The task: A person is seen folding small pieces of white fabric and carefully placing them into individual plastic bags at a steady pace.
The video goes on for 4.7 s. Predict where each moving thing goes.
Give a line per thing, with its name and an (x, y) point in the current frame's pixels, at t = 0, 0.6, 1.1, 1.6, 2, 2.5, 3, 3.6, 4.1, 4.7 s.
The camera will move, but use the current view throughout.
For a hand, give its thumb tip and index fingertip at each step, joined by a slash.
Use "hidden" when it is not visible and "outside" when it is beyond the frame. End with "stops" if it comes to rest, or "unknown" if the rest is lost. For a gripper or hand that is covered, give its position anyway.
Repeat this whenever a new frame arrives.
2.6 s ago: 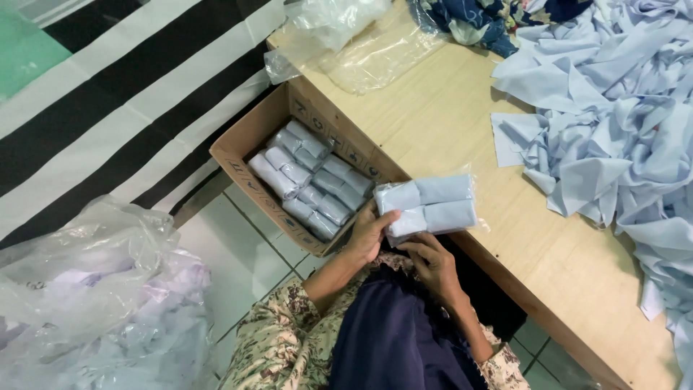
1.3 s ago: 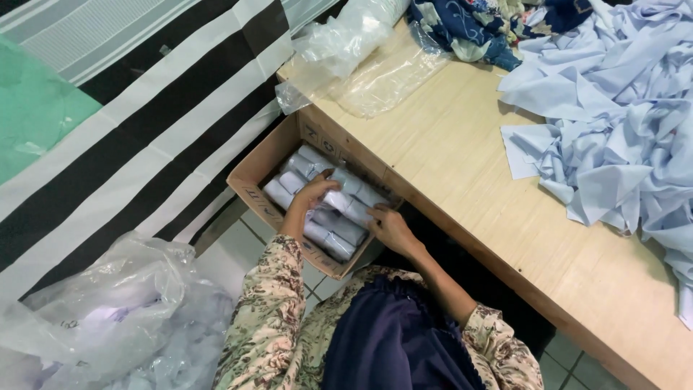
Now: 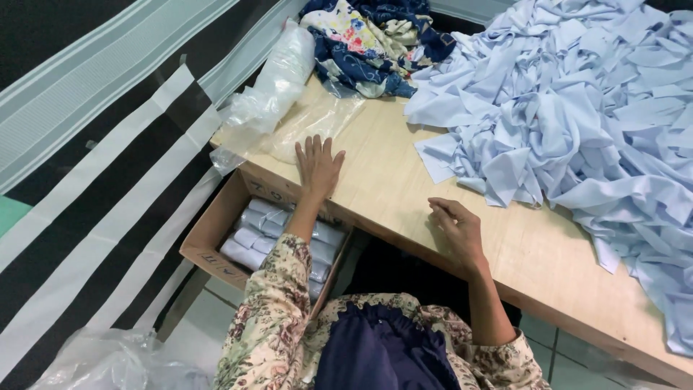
small empty clear plastic bag: (316, 126) (385, 197) (395, 196) (397, 197) (395, 199) (392, 199) (351, 152) (367, 150) stops
curved triangular white fabric piece: hidden hidden hidden hidden hidden hidden hidden hidden (454, 144) (516, 124)
heap of bluish-white fabric scraps: (574, 119) (574, 119) (574, 119) (574, 119) (574, 119) (574, 119) (690, 140) (687, 131) (676, 127) (674, 130)
left hand: (344, 153)/(330, 141) (357, 197)/(361, 186) (353, 165)/(343, 164) (356, 162)/(351, 162) (354, 160)/(350, 162) (352, 161)/(349, 163) (313, 127)/(299, 117) (473, 123)/(477, 105) (485, 109)/(484, 107) (562, 86)/(557, 77)
right hand: (435, 210)/(431, 202) (413, 218)/(414, 202) (430, 215)/(447, 198) (441, 220)/(437, 209) (437, 226)/(437, 201) (451, 236)/(470, 198) (518, 186)/(532, 155) (610, 118)/(601, 113) outside (528, 115)/(564, 72)

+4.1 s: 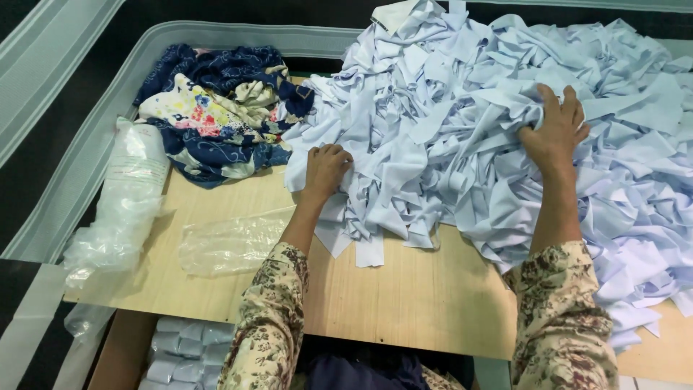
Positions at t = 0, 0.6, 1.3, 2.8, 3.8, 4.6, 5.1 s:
curved triangular white fabric piece: (338, 200) (359, 192) (426, 305) (425, 341) (452, 345) stops
heap of bluish-white fabric scraps: (498, 152) (495, 158) (495, 158) (495, 158) (505, 188) (505, 172) (510, 185)
left hand: (349, 163)/(348, 161) (381, 154)/(376, 146) (350, 291)/(349, 284) (375, 306)/(369, 300) (395, 233)/(394, 217) (383, 201)/(378, 181) (458, 239)/(446, 240)
right hand: (523, 132)/(539, 89) (364, 188)/(381, 138) (525, 290)/(514, 283) (530, 331)/(524, 311) (591, 328)/(618, 316) (588, 269)/(616, 266) (498, 247)/(499, 224)

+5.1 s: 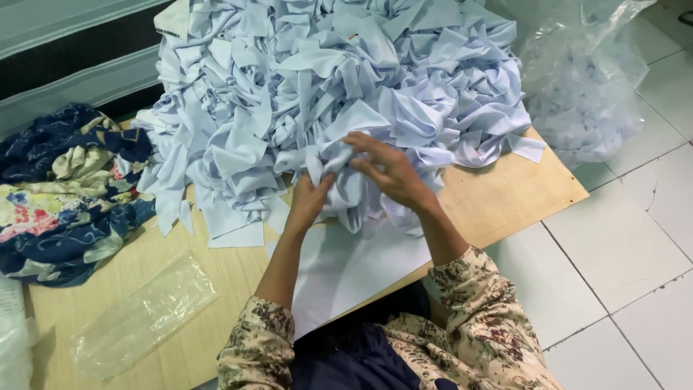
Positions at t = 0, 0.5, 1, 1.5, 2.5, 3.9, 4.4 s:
left hand: (335, 175)/(329, 181) (256, 133)/(252, 130) (232, 148)/(212, 164) (375, 198)/(388, 174) (337, 163)/(329, 141) (337, 186)/(338, 173) (335, 189)/(336, 175)
right hand: (355, 162)/(345, 142) (409, 210)/(406, 189) (469, 141)/(487, 119) (408, 155)/(409, 148) (502, 119)/(499, 118) (464, 50)/(469, 27) (456, 140)/(464, 131)

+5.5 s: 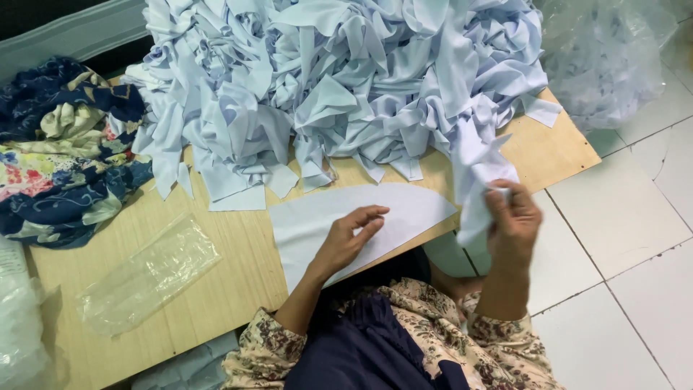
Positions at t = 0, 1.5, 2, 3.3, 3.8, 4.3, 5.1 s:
long white fabric strip: (480, 184) (349, 226) (323, 222) (389, 198) (390, 165) (389, 181) (384, 197)
wide rounded white fabric scrap: (484, 200) (411, 60) (406, 64) stops
left hand: (380, 224)/(386, 210) (279, 273)/(276, 255) (228, 264)/(227, 251) (273, 227)/(267, 218) (269, 217)/(264, 209) (313, 274)/(303, 247) (288, 218)/(263, 210)
right hand: (490, 188)/(494, 184) (430, 98)/(423, 86) (429, 175)/(427, 166) (553, 151)/(560, 148) (564, 132)/(572, 125) (525, 152)/(530, 148) (547, 145)/(557, 140)

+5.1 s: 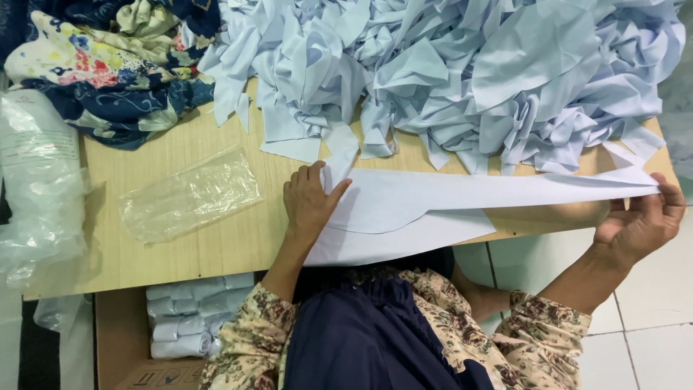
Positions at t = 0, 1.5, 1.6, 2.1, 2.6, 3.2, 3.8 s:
long white fabric strip: (455, 192) (449, 187) (434, 191) (403, 192) (409, 191) (388, 189) (376, 190)
left hand: (345, 183)/(322, 167) (330, 205)/(327, 190) (346, 211)/(347, 199) (362, 204)/(362, 192) (399, 180)/(392, 173) (296, 195)/(279, 178) (279, 206)/(255, 178)
right hand: (651, 190)/(667, 188) (638, 150)/(656, 137) (563, 166)/(573, 160) (451, 196)/(438, 188) (494, 192)/(495, 177) (487, 193)/(489, 178) (475, 191)/(471, 184)

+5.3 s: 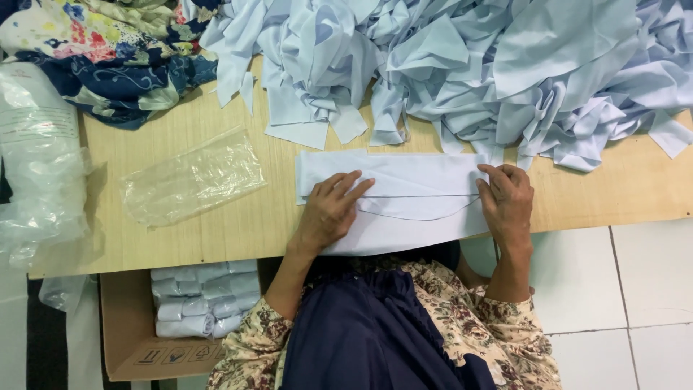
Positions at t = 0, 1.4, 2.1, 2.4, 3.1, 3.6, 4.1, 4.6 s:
curved triangular white fabric piece: (395, 231) (395, 231) (395, 231) (395, 221) (394, 217) (391, 211) stops
left hand: (355, 200)/(375, 180) (309, 200)/(310, 192) (316, 209)/(312, 196) (342, 258)/(345, 239) (327, 235)/(330, 231) (319, 213)/(319, 208) (314, 207)/(307, 205) (309, 209)/(303, 207)
right hand: (481, 180)/(481, 167) (489, 176)/(483, 169) (479, 180)/(478, 166) (433, 241)/(435, 218) (451, 229)/(448, 222) (465, 200)/(465, 195) (475, 190)/(474, 186) (482, 186)/(478, 179)

